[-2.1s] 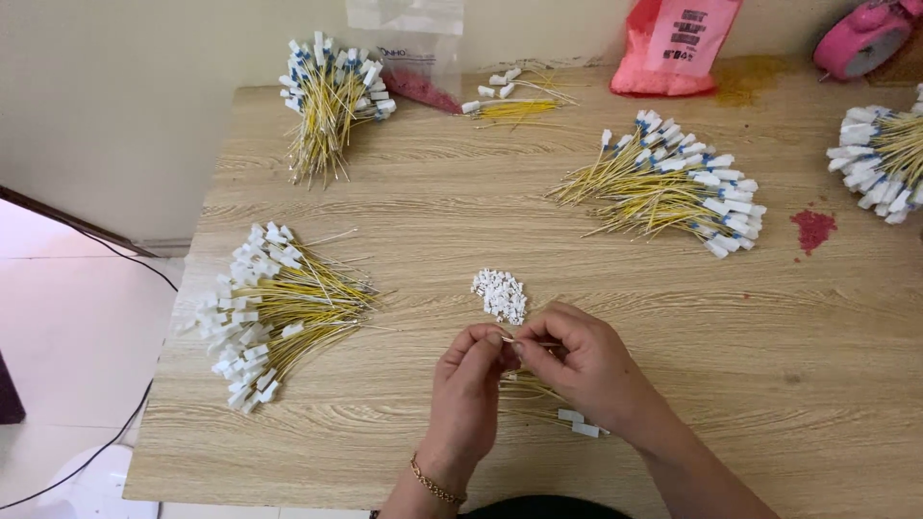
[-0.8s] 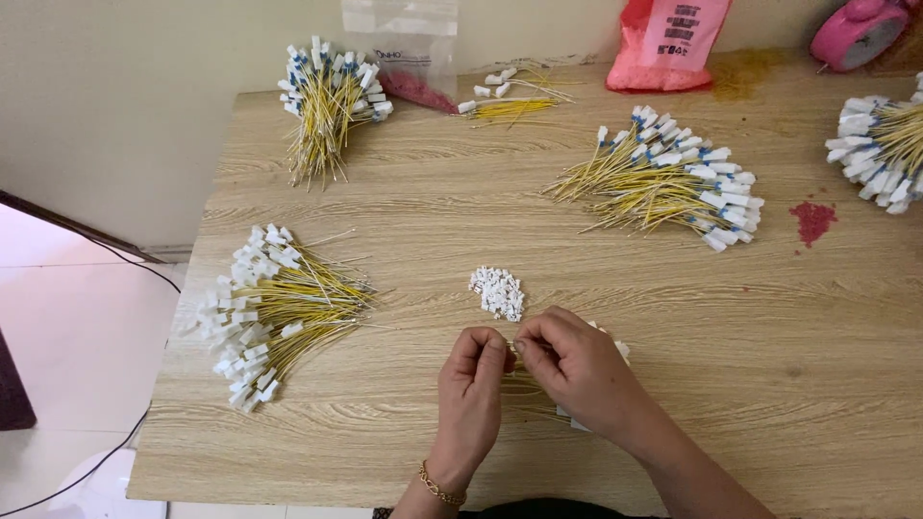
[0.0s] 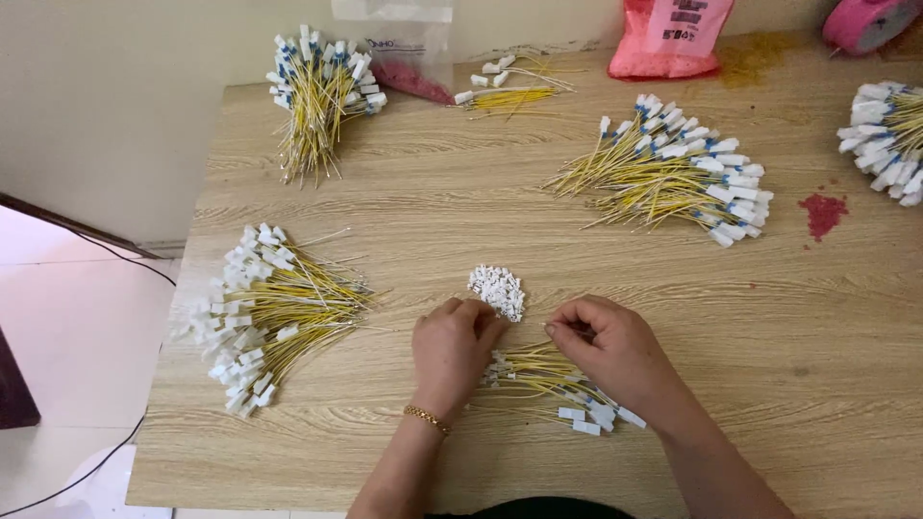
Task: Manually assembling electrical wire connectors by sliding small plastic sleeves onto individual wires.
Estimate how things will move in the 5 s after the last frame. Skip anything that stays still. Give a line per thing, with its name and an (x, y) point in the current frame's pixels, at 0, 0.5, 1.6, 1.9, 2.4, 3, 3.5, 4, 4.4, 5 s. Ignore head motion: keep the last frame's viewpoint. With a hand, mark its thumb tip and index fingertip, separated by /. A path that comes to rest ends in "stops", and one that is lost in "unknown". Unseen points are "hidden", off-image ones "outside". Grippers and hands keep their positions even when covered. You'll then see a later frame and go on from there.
yellow wire with white and blue plug: (580, 330) (571, 335) (557, 343) hidden hidden hidden hidden hidden hidden hidden
yellow wire with white and blue plug: hidden hidden hidden hidden (696, 220) (627, 275) (576, 305) (562, 326) (528, 330) (528, 330)
small white plastic sleeve: hidden (502, 328) (520, 341) hidden hidden hidden hidden hidden hidden hidden
left hand: (505, 319)/(487, 317) (496, 319)/(496, 316) (510, 341)/(517, 336) (500, 345)/(509, 336) (495, 361)/(494, 351) (577, 335)/(566, 280) (501, 327)/(507, 333) (499, 326)/(516, 326) (504, 332)/(519, 326) (510, 329)/(520, 331)
right hand: (552, 330)/(552, 329) (541, 335)/(542, 336) (529, 343)/(534, 343) (530, 343)/(539, 338) (738, 239)/(755, 226) (674, 309)/(686, 297) (638, 310)/(642, 280) (535, 330)/(536, 325) stops

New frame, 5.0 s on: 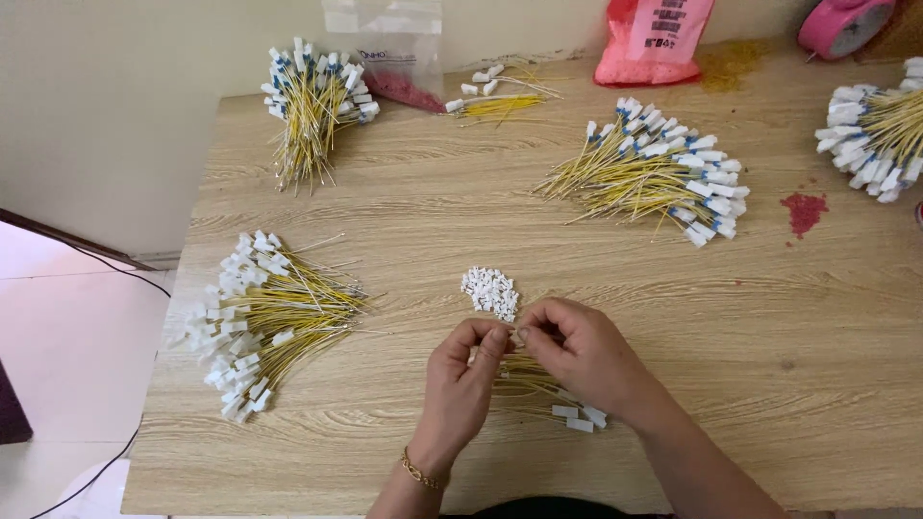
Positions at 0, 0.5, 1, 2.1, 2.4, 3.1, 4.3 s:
yellow wire with white and blue plug: (519, 333) (580, 324) (568, 327) (512, 335) (511, 339) (512, 341) (539, 345)
small white plastic sleeve: hidden hidden (495, 317) (494, 335) (499, 340) (499, 341) (506, 345)
left hand: (501, 332)/(511, 334) (514, 328)/(503, 322) (488, 321)/(492, 318) (478, 331)/(494, 328) (483, 334)/(499, 336) (483, 333)/(497, 332) (489, 342)/(498, 340)
right hand: (526, 335)/(527, 334) (558, 327)/(559, 335) (544, 330)/(546, 339) (522, 335)/(526, 344) (524, 338)/(525, 345) (525, 340)/(528, 348) (517, 348)/(518, 353)

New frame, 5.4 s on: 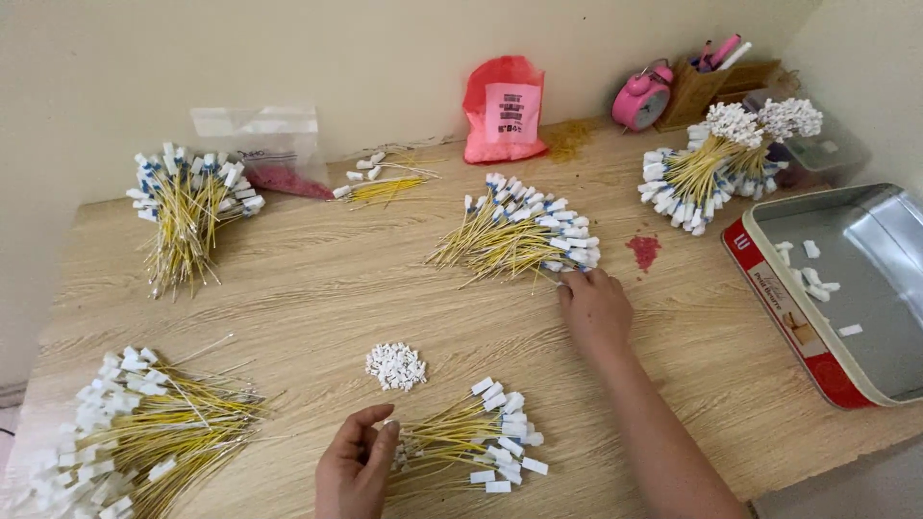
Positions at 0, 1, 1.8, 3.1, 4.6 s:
yellow wire with white and blue plug: hidden (471, 385) (412, 421) (442, 408) (411, 416)
left hand: (392, 429)/(389, 414) (406, 430)/(404, 428) (405, 430)/(402, 422) (396, 415)/(403, 419) (378, 418)/(385, 407)
right hand: (562, 289)/(567, 282) (518, 368)/(518, 335) (420, 431)/(410, 410) (418, 420)/(418, 419) (419, 411)/(419, 415)

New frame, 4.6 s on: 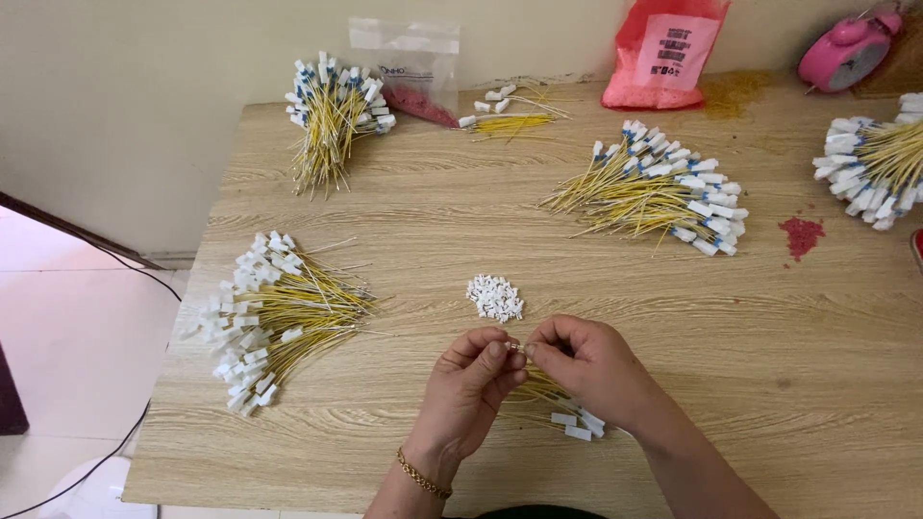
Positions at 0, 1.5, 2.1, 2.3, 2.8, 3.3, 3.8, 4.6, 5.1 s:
yellow wire with white and blue plug: (525, 350) (545, 344) (552, 349) (552, 349) (556, 350) (554, 354) hidden hidden hidden
yellow wire with white and blue plug: hidden hidden hidden hidden hidden hidden hidden (616, 276) (560, 311)
left hand: (494, 344)/(501, 336) (499, 348)/(509, 339) (502, 350)/(511, 341) (502, 350)/(512, 341) (502, 350)/(512, 340) (512, 354)/(522, 346) (481, 362)/(480, 351) (542, 335)/(522, 290) (495, 337)/(496, 336)
right hand: (533, 348)/(531, 352) (534, 347)/(536, 353) (532, 347)/(537, 354) (531, 350)/(536, 352) (533, 347)/(539, 359) (528, 353)/(535, 354) (693, 240)/(697, 231) (632, 281)/(642, 266) (616, 307)/(622, 293)

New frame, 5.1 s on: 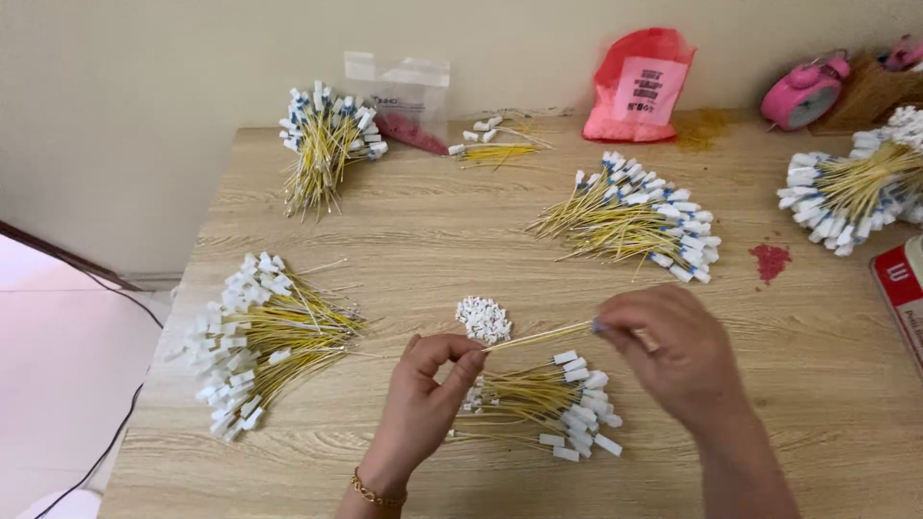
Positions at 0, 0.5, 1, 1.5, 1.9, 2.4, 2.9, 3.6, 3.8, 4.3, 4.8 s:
yellow wire with white and blue plug: (545, 336) (510, 357) (511, 355) (539, 362) (564, 346) (568, 350) (549, 355) (524, 364) (509, 362) (530, 368) (539, 371)
small white plastic sleeve: hidden hidden hidden hidden hidden hidden hidden (480, 349) (485, 354) (493, 362) (497, 367)
left hand: (482, 361)/(484, 360) (502, 365)/(499, 358) (502, 368)/(509, 358) (491, 362)/(497, 365) (494, 350)/(490, 341) (489, 339)/(483, 338) (461, 329)/(460, 331) (463, 345)/(474, 343) (475, 354)/(481, 342) (488, 370)/(482, 352) (492, 374)/(487, 360)
right hand: (599, 332)/(604, 318) (515, 361)/(516, 354) (522, 357)/(515, 364) (514, 365)/(517, 364) (543, 348)/(542, 352) (545, 355)/(544, 357) (528, 360)/(528, 366) (510, 371)/(508, 374) (516, 366)/(514, 370) (519, 368)/(522, 371) (519, 374)/(525, 373)

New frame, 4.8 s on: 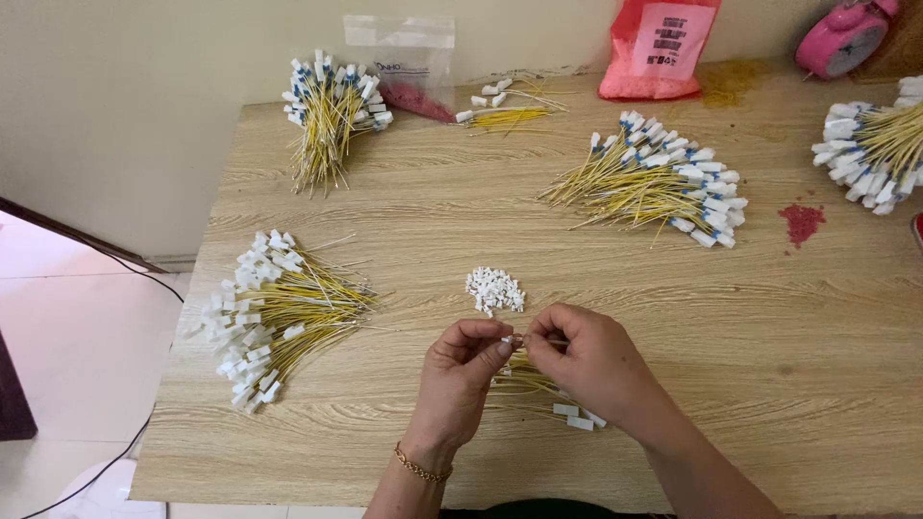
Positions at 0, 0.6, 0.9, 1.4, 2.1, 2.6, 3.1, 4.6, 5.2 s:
yellow wire with white and blue plug: hidden hidden hidden hidden (662, 203) (609, 239) (581, 307) (552, 336) (550, 338)
left hand: (503, 346)/(497, 332) (507, 348)/(505, 338) (507, 348)/(503, 338) (505, 349)/(503, 343) (486, 364)/(481, 352) (537, 331)/(517, 287) (506, 333)/(503, 331) (511, 339)/(512, 340) (501, 338)/(509, 334)
right hand: (530, 345)/(537, 344) (530, 348)/(537, 350) (527, 347)/(535, 347) (526, 342)/(530, 348) (698, 225)/(708, 212) (659, 266)/(671, 242) (635, 309)/(637, 276) (532, 338)/(530, 334) (529, 339)/(529, 342)

